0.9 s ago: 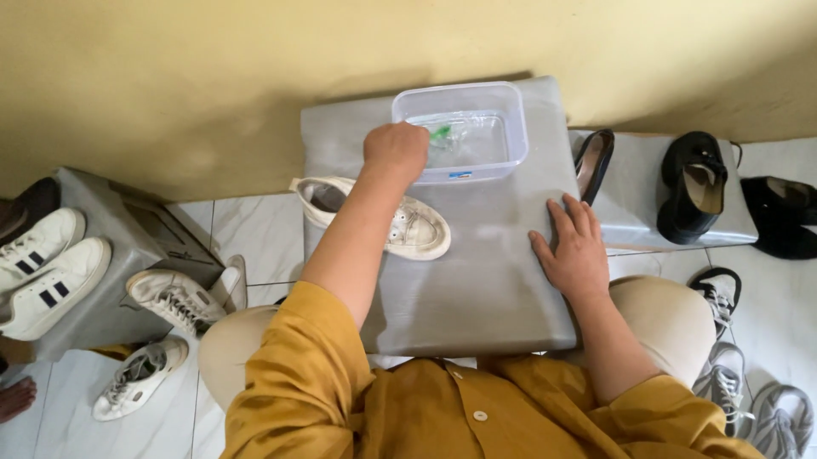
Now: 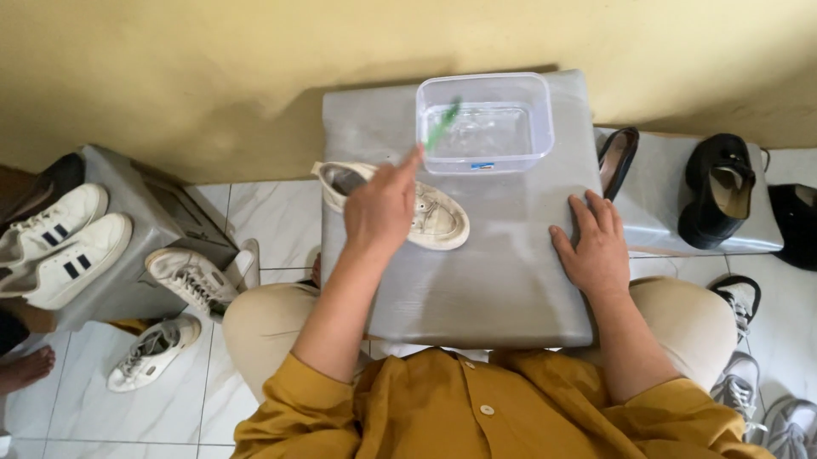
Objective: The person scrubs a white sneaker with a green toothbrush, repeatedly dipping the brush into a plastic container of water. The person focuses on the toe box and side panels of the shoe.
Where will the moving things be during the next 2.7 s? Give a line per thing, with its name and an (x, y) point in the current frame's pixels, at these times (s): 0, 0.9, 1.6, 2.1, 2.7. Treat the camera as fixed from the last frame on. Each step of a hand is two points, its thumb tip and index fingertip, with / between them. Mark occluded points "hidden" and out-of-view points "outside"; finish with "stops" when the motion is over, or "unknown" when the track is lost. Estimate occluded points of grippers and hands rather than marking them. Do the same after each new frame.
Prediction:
green toothbrush: (438, 131) (395, 216) (415, 224) (419, 226) (396, 220)
left hand: (408, 177)/(419, 152) (378, 256)/(383, 229) (397, 264)/(406, 237) (398, 268)/(407, 240) (374, 256)/(385, 229)

